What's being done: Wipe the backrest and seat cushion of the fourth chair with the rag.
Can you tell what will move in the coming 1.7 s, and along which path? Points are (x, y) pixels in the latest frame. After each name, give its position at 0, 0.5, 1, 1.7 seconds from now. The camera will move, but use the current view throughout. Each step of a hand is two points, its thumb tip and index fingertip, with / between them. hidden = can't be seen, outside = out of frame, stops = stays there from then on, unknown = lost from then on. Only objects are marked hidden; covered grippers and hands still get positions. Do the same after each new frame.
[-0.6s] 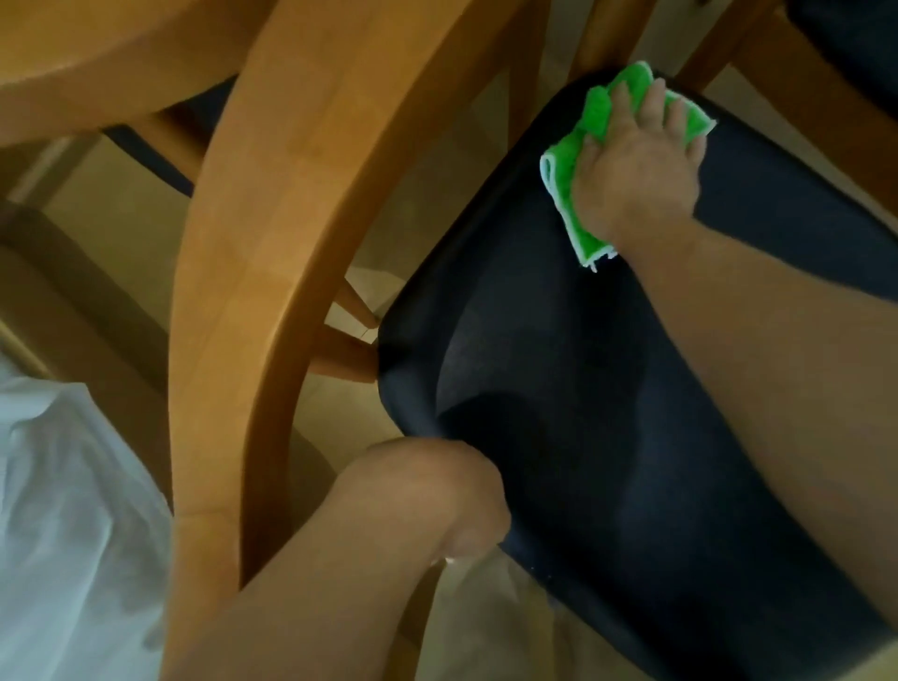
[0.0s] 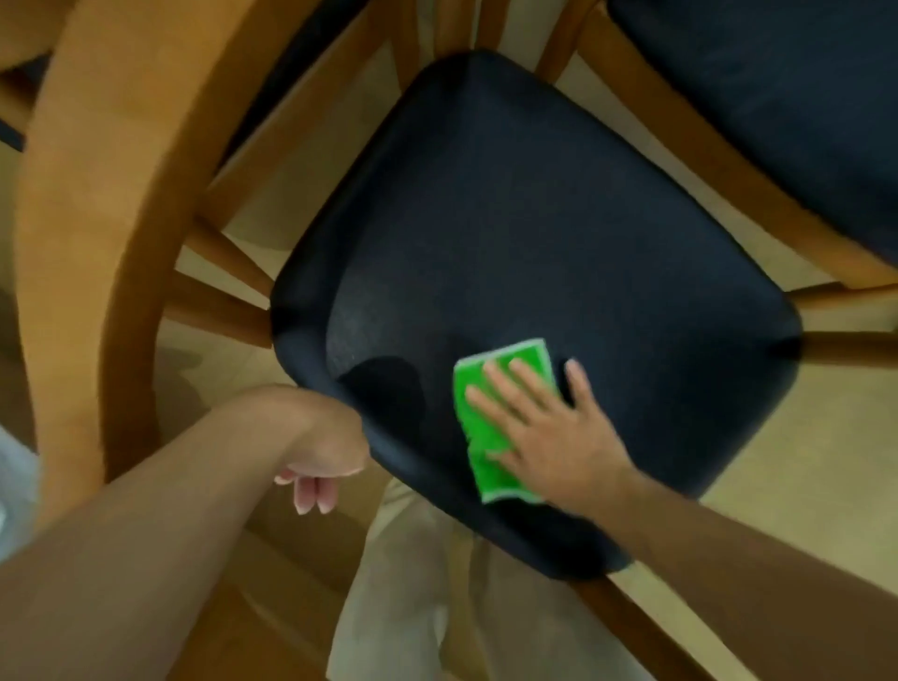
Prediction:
green rag with white trim: (501, 417) (524, 494) (661, 458) hidden
left hand: (342, 459)/(324, 507) (422, 509)/(411, 551) (630, 475)/(625, 465) unknown
right hand: (496, 451)/(479, 384) (507, 511)/(530, 448) (694, 477)/(678, 457) unknown

